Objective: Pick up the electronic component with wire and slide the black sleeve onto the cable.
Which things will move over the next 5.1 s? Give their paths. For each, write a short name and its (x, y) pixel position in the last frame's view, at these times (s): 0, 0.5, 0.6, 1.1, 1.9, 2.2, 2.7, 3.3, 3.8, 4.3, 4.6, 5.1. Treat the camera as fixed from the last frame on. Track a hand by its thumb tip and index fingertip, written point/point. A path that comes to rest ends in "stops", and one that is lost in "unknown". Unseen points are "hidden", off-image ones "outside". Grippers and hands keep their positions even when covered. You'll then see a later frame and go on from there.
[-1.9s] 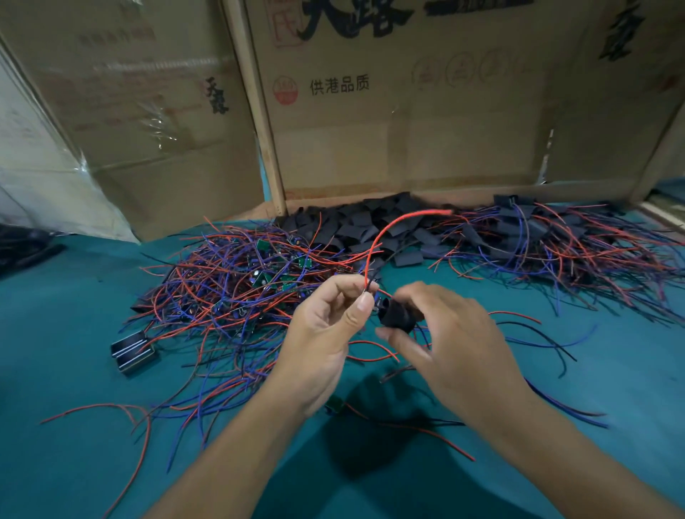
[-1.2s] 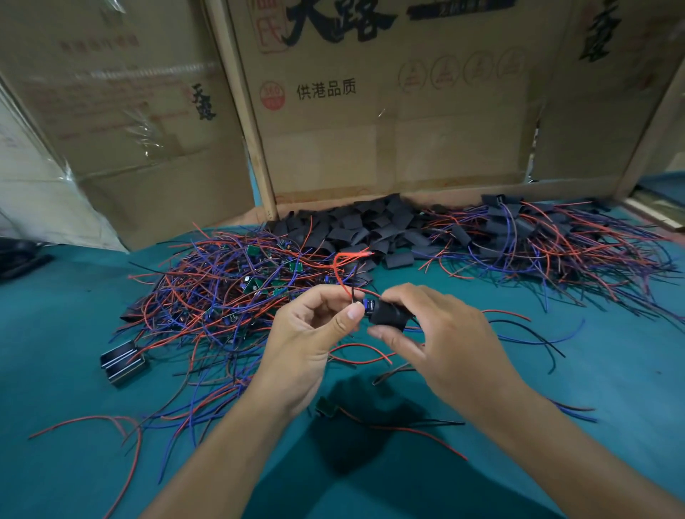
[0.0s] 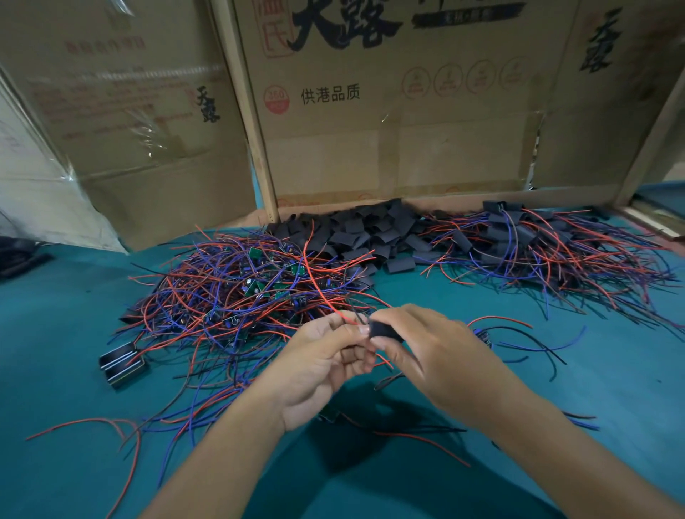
black heat-shrink sleeve: (385, 331) (383, 329) (414, 289) (521, 163) hidden hidden hidden hidden hidden hidden hidden hidden
small circuit board with wires: (372, 326) (371, 326) (404, 288) (517, 162) hidden hidden hidden hidden hidden hidden hidden hidden
black heat-shrink sleeve: (400, 263) (400, 263) (400, 263) (400, 263) (391, 246) (367, 326) (392, 325) (388, 319) (388, 320) (389, 319) (399, 314) (388, 328)
small circuit board with wires: hidden hidden hidden hidden hidden hidden hidden hidden (254, 234) (230, 138) (270, 231) (284, 267)
left hand: (375, 334)/(371, 327) (369, 333)/(366, 328) (353, 319)/(355, 317) (338, 305)/(342, 314) (363, 327)/(351, 301) (384, 350)/(369, 306) (368, 332)/(357, 295) (265, 247)/(256, 233) (244, 249)/(251, 226) (249, 156)/(238, 139) (271, 237)/(274, 230) (276, 267)/(282, 253)
right hand: (372, 342)/(373, 324) (381, 344)/(377, 324) (409, 294)/(402, 280) (520, 172)/(529, 167) (386, 241)/(391, 248) (368, 324)/(369, 340) (392, 321)/(382, 322) (382, 323)/(381, 317) (381, 322)/(381, 321) (382, 319)/(383, 320) (390, 314)/(392, 318) (381, 341)/(385, 332)

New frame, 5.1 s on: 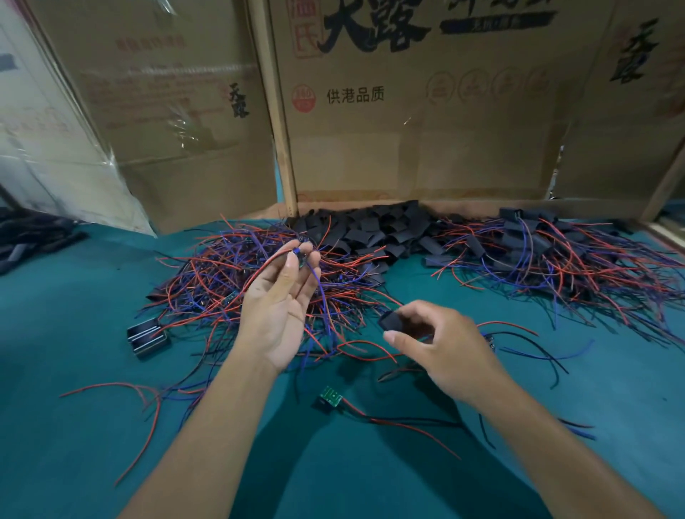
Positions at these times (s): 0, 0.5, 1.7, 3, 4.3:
black heat-shrink sleeve: (394, 323) (369, 352) (348, 378) (382, 318) (385, 323)
small circuit board with wires: (300, 258) (287, 248) (300, 251) (375, 291) (377, 316)
left hand: (292, 257)/(299, 245) (280, 250)/(289, 236) (292, 254)/(297, 243) (366, 291)/(370, 276) (375, 314)/(382, 318)
right hand: (386, 335)/(391, 327) (365, 367)/(364, 346) (359, 369)/(349, 364) (382, 321)/(387, 300) (395, 342)/(389, 315)

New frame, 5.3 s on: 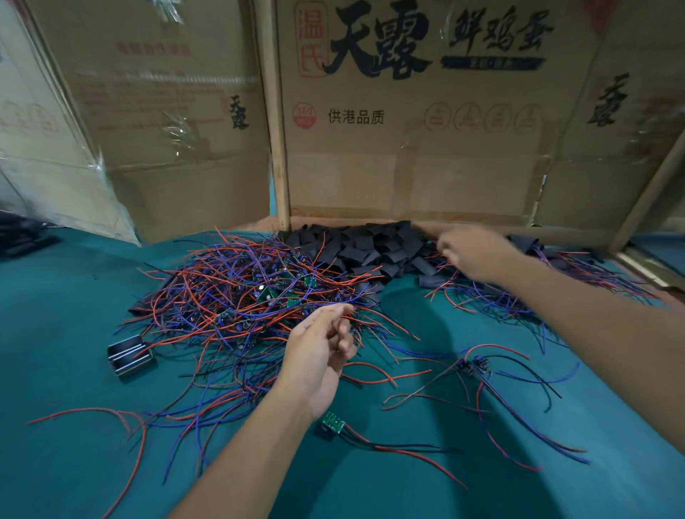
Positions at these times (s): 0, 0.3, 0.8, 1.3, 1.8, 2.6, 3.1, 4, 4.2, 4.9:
black heat-shrink sleeve: (431, 280) (426, 281) (425, 263) (387, 330) (410, 336) (413, 338) (424, 328) (468, 301) (449, 313) (417, 329)
small circuit board with wires: hidden hidden hidden hidden hidden (312, 271) (299, 201) (329, 280) (348, 290) (349, 302)
left hand: (342, 310)/(353, 312) (327, 306)/(340, 308) (340, 312)/(349, 316) (396, 345)/(391, 325) (374, 345)/(382, 314) (303, 272)/(308, 269) (306, 204)/(305, 204) (333, 280)/(334, 283) (357, 299)/(355, 289) (377, 302)/(321, 231)
right hand: (448, 249)/(447, 250) (431, 289)/(428, 281) (431, 267)/(428, 262) (390, 337)/(387, 336) (404, 332)/(401, 329) (410, 334)/(401, 332) (415, 325)/(415, 327) (453, 302)/(459, 298) (439, 320)/(435, 302) (404, 339)/(403, 319)

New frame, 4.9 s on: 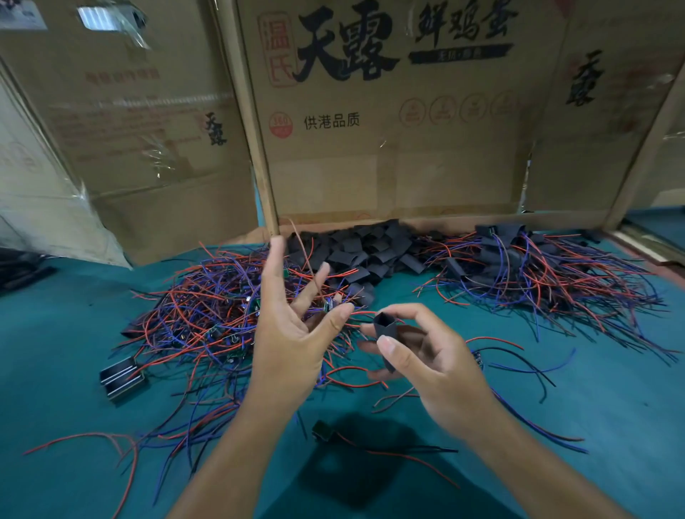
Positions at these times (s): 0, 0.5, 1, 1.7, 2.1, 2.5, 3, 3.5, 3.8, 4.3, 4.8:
black heat-shrink sleeve: (386, 329) (388, 323) (395, 318) (426, 310) (423, 312) (419, 321) (414, 323) (394, 338) (397, 331) stops
small circuit board with wires: (324, 307) (302, 300) (311, 311) (268, 300) (270, 300) (272, 300) (277, 301) (323, 311) (359, 321) (372, 327) (378, 325)
left hand: (352, 304)/(291, 238) (311, 288)/(323, 278) (328, 293)/(347, 287) (319, 292)/(331, 278) (321, 291)/(333, 279) (324, 291)/(335, 278) (327, 293)/(338, 281) (328, 295)/(366, 291) (379, 316)/(386, 290) (367, 318)/(368, 324) (371, 322)/(376, 323)
right hand: (380, 339)/(378, 320) (384, 337)/(381, 314) (386, 333)/(389, 303) (420, 324)/(411, 294) (420, 324)/(411, 293) (413, 333)/(407, 302) (404, 336)/(402, 303) (382, 351)/(383, 323) (380, 345)/(376, 312) (388, 343)/(385, 312) (388, 345)/(386, 315)

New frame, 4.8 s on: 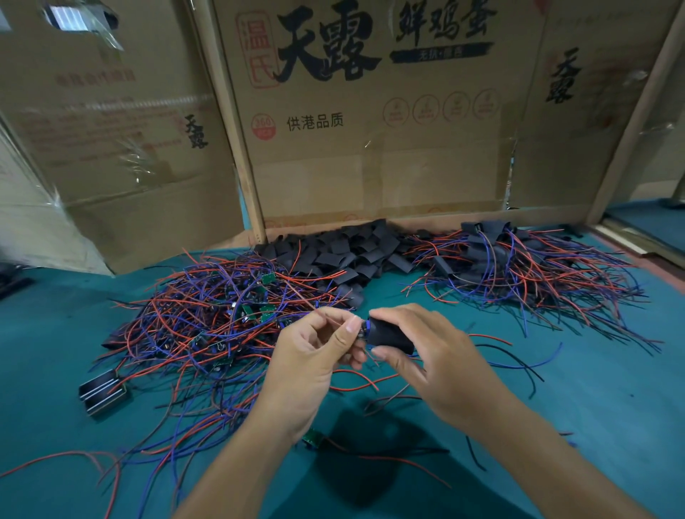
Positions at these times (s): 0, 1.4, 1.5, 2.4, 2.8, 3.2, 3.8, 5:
black heat-shrink sleeve: (389, 335) (375, 361) (380, 350) hidden hidden hidden hidden hidden
small circuit board with wires: (365, 327) (363, 358) (367, 347) hidden hidden hidden hidden hidden
black heat-shrink sleeve: (400, 262) (400, 262) (400, 262) (396, 261) (382, 263) (368, 339) (388, 323) (382, 335)
small circuit board with wires: hidden hidden hidden hidden hidden hidden (263, 274) (231, 255)
left hand: (358, 325)/(363, 325) (367, 371)/(358, 366) (373, 360)/(363, 355) (314, 331)/(307, 346) (347, 336)/(325, 298) (380, 369)/(366, 318) (270, 276)/(259, 275) (256, 267)/(227, 242)
right hand: (376, 347)/(373, 316) (384, 369)/(369, 355) (386, 359)/(376, 344) (395, 271)/(405, 262) (380, 263)/(386, 272) (372, 342)/(370, 352) (389, 312)/(372, 324) (373, 352)/(373, 329)

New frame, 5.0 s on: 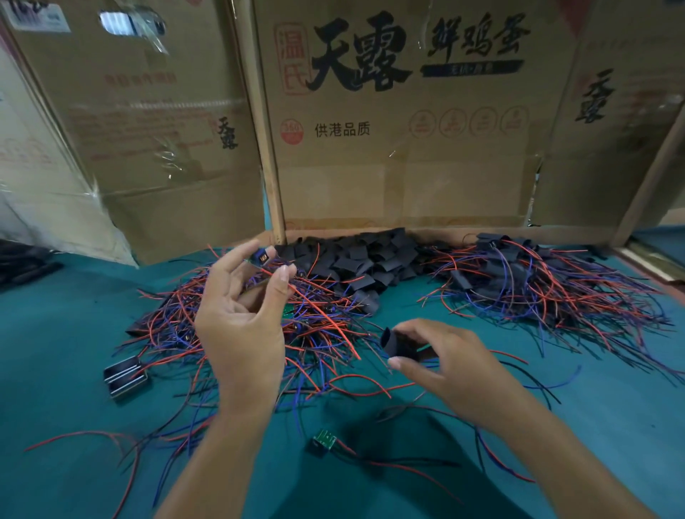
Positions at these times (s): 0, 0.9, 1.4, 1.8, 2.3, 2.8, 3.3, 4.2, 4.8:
black heat-shrink sleeve: (399, 345) (373, 356) (372, 356) (376, 351) (375, 349) (389, 326) (397, 326) (401, 324) (392, 337)
small circuit board with wires: (261, 256) (260, 259) (268, 261) (264, 262) (271, 264) (366, 305) (369, 308) (383, 315) (383, 333)
left hand: (284, 269)/(258, 243) (284, 274)/(259, 246) (287, 276)/(263, 249) (281, 274)/(257, 249) (285, 276)/(264, 250) (363, 313)/(363, 293) (366, 313)/(367, 295) (374, 320)/(386, 318) (375, 327)/(390, 323)
right hand: (390, 360)/(390, 338) (370, 374)/(359, 332) (365, 373)/(357, 332) (373, 363)/(359, 331) (369, 361)/(358, 329) (381, 340)/(381, 308) (388, 337)/(392, 305) (394, 336)/(398, 307) (394, 351)/(393, 336)

